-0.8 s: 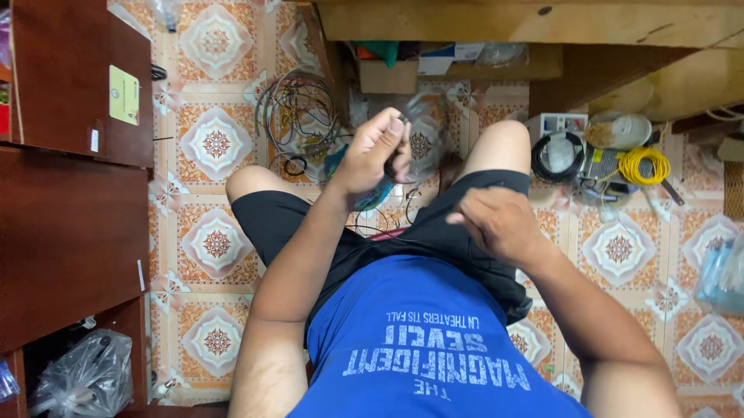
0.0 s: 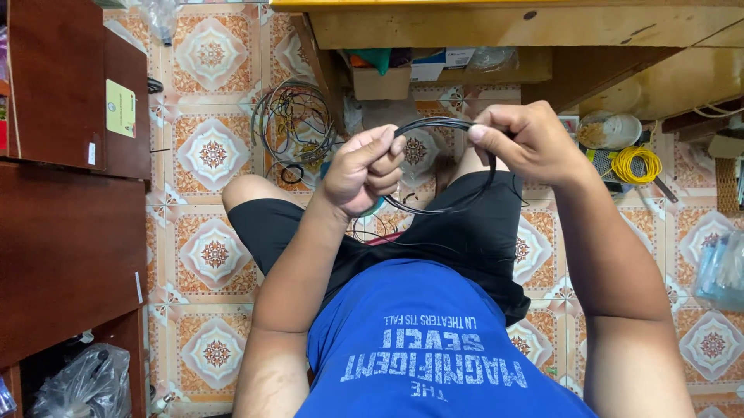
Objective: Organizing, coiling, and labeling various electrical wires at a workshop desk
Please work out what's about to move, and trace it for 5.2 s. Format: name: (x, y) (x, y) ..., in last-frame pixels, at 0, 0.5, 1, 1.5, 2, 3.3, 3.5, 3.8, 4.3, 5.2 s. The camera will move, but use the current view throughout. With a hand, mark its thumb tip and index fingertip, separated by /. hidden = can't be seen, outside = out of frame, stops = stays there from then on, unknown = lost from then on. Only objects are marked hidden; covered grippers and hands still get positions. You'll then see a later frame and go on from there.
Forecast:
thin black wire coil: (439, 165) (442, 166) (425, 166) (407, 148) (386, 135) (307, 152) (320, 136) (356, 116) (427, 142) (437, 120)
left hand: (392, 133)/(397, 151) (401, 125)/(407, 147) (382, 127)/(385, 144) (353, 114)/(356, 133) (336, 110)/(345, 124) (232, 130)/(238, 153) (242, 108)/(247, 131) (299, 91)/(308, 115) (404, 133)/(411, 159) (371, 84)/(387, 108)
right hand: (468, 132)/(475, 151) (466, 130)/(475, 123) (501, 122)/(487, 123) (605, 133)/(609, 133) (508, 190)/(508, 188) (463, 157)/(465, 147) (526, 169)/(525, 166) (527, 191)/(530, 184) (442, 177)/(449, 175) (472, 99)/(478, 125)

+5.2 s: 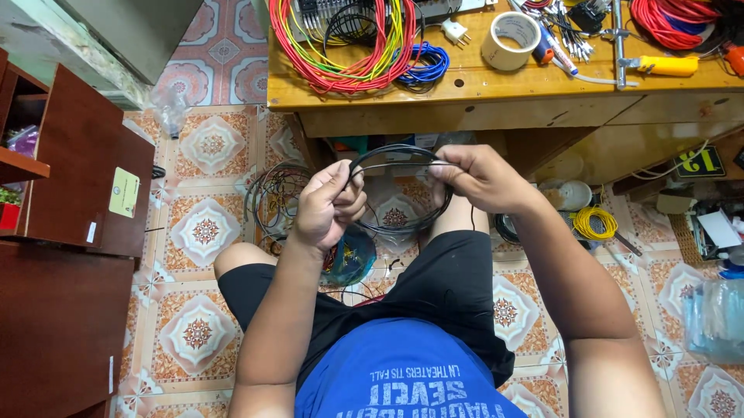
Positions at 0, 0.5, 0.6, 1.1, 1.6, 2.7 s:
thin black wire coil: (400, 188) (411, 176) (410, 176) (408, 209) (407, 225) (424, 238)
left hand: (347, 164)/(360, 181) (360, 154)/(371, 171) (361, 153)/(370, 169) (375, 170)/(376, 187) (387, 184)/(385, 198) (410, 198)/(406, 212)
right hand: (425, 172)/(432, 191) (443, 147)/(439, 165) (447, 142)/(442, 162) (468, 128)/(463, 134) (475, 151)/(474, 120) (456, 186)/(454, 178)

